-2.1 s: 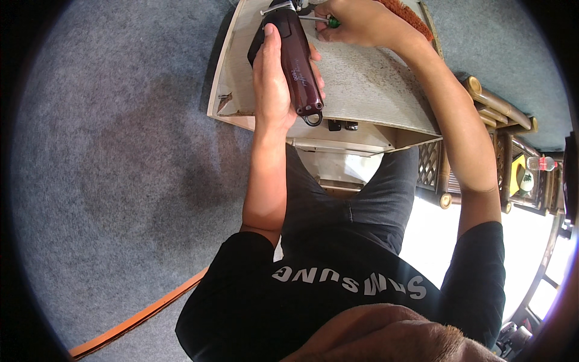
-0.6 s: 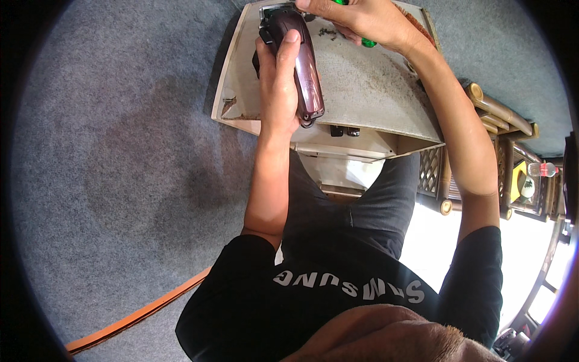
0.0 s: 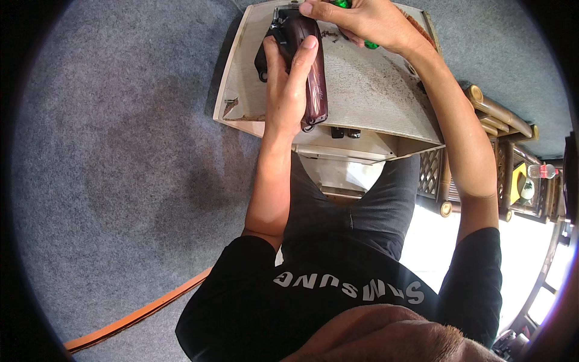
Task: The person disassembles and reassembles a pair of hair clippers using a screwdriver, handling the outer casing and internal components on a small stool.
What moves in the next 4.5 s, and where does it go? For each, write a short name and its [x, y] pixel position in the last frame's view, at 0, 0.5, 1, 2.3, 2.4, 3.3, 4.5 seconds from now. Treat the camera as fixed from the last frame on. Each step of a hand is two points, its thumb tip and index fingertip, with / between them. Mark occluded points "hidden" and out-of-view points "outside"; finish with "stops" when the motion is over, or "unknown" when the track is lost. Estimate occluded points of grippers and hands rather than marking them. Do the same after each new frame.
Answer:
maroon hair clipper: [308, 69] [311, 70] [311, 70] [333, 67] [336, 68] [343, 75] [348, 76]
green-handled screwdriver: [342, 4] [342, 4] [341, 4] [423, 58] [424, 70] [430, 93] [443, 91]
left hand: [307, 41]/[300, 38] [314, 41]/[302, 36] [314, 41]/[302, 38] [352, 62]/[336, 48] [354, 64]/[338, 50] [364, 75]/[353, 58] [370, 85]/[355, 62]
right hand: [304, 8]/[318, 20] [306, 10]/[319, 20] [307, 10]/[317, 19] [431, 85]/[429, 62] [432, 94]/[431, 69] [434, 123]/[437, 97] [452, 116]/[451, 89]

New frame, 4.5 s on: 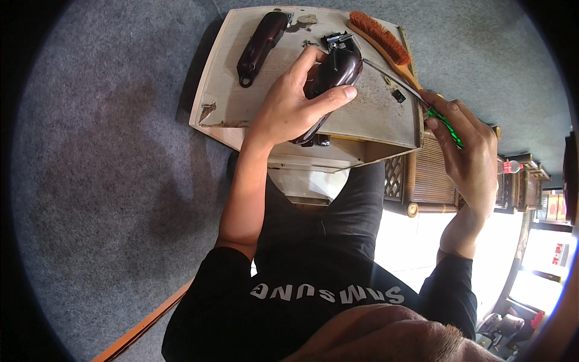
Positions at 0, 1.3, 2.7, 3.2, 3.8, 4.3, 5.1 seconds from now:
maroon hair clipper: [331, 85] [331, 85] [332, 86] [332, 87] [331, 88] [294, 73] [289, 70]
green-handled screwdriver: [420, 100] [420, 98] [423, 96] [418, 92] [411, 91] [383, 135] [360, 48]
left hand: [353, 94]/[337, 72] [353, 93]/[336, 71] [354, 94]/[338, 70] [348, 80]/[335, 72] [351, 80]/[337, 73] [273, 40]/[302, 63] [262, 39]/[299, 63]
right hand: [427, 122]/[427, 99] [427, 119]/[442, 109] [428, 118]/[440, 104] [429, 113]/[437, 104] [421, 106]/[421, 107] [405, 152]/[396, 133] [350, 50]/[357, 36]

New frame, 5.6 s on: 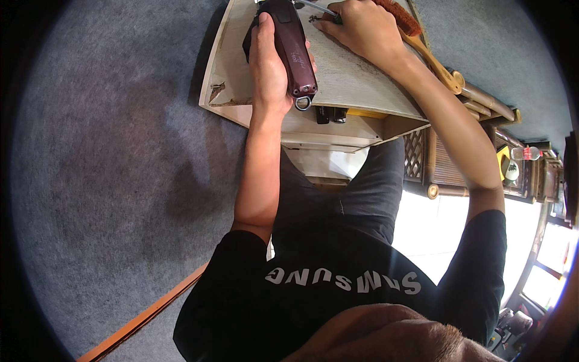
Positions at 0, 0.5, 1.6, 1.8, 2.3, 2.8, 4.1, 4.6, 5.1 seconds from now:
maroon hair clipper: [292, 47] [288, 41] [290, 46] [292, 46] [294, 47] [293, 46] [301, 42] [306, 44] [304, 46]
green-handled screwdriver: [329, 12] [353, 17] [332, 53] [333, 54] [323, 59] [324, 58] [403, 89] [397, 92] [388, 94]
left hand: [258, 17]/[301, 36] [254, 19]/[295, 33] [255, 22]/[286, 26] [255, 22]/[286, 27] [261, 22]/[287, 29] [262, 18]/[291, 27] [276, 12]/[288, 17] [285, 15]/[288, 15] [284, 15]/[288, 15]
right hand: [326, 25]/[344, 23] [333, 35]/[342, 30] [323, 80]/[332, 74] [323, 81]/[334, 76] [323, 85]/[340, 82] [320, 87]/[342, 89] [417, 104]/[413, 87] [411, 102]/[406, 89] [406, 103]/[401, 89]

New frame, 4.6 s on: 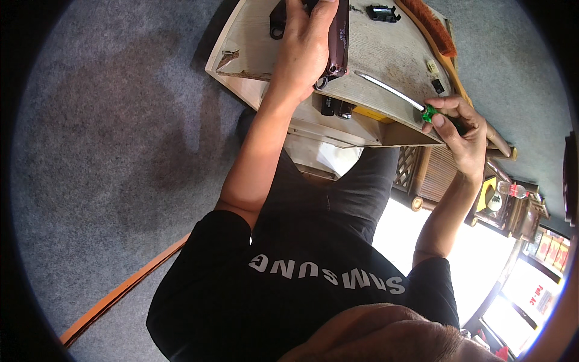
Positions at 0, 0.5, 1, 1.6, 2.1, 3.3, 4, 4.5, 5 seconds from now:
left hand: outside outside outside [346, 3]/outside [358, 9]/outside [354, 7]/outside [356, 10]/outside [352, 8]/outside [352, 7]/outside
right hand: [429, 119]/[426, 104] [424, 118]/[421, 103] [423, 120]/[420, 105] [419, 119]/[418, 100] [429, 128]/[437, 109] [424, 126]/[434, 109] [415, 125]/[434, 109] stops

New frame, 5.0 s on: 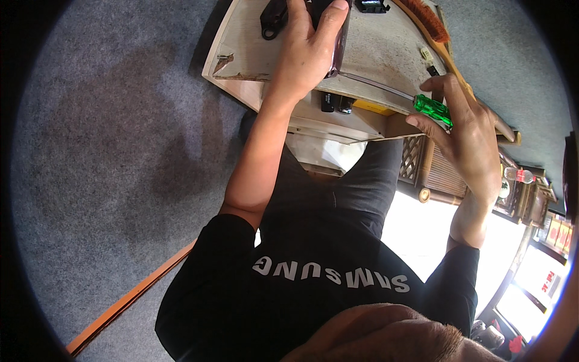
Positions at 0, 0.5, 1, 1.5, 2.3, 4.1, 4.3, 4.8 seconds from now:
maroon hair clipper: [335, 22] [333, 24] [332, 26] [330, 26] hidden [313, 24] [313, 24] [308, 24]
green-handled screwdriver: [405, 96] [403, 97] [403, 96] [403, 94] [402, 93] outside outside outside
right hand: [411, 111]/[430, 100] [412, 111]/[427, 102] [414, 109]/[427, 102] [417, 108]/[431, 104] [410, 107]/[427, 100] [345, 0]/[350, 1] [348, 1]/[352, 1] outside/[363, 1]

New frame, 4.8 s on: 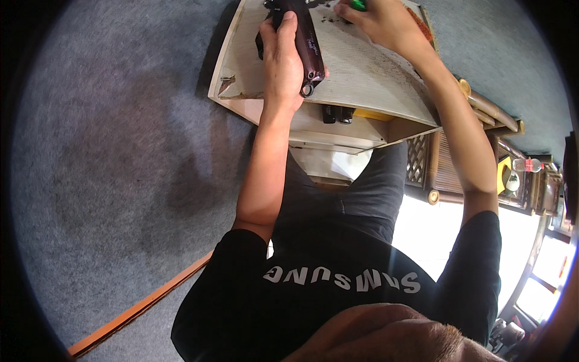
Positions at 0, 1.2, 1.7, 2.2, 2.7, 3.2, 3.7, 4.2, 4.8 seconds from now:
maroon hair clipper: [304, 40] [310, 45] [311, 45] [312, 44] [311, 45] [313, 45] stops
green-handled screwdriver: [356, 3] [342, 51] stops
left hand: [288, 14]/[296, 25] [292, 17]/[300, 25] [296, 18]/[302, 24] [292, 17]/[297, 24] [290, 18]/[298, 25] [295, 19]/[295, 24] [294, 20]/[287, 18] [296, 18]/[289, 17] [301, 20]/[289, 13]
right hand: [337, 10]/[354, 12] [323, 79]/[333, 87] [320, 78]/[334, 80] [325, 75]/[337, 80] [329, 80]/[334, 81] [330, 81]/[336, 77] [331, 82]/[340, 74] [331, 82]/[335, 79] [333, 86]/[336, 82]

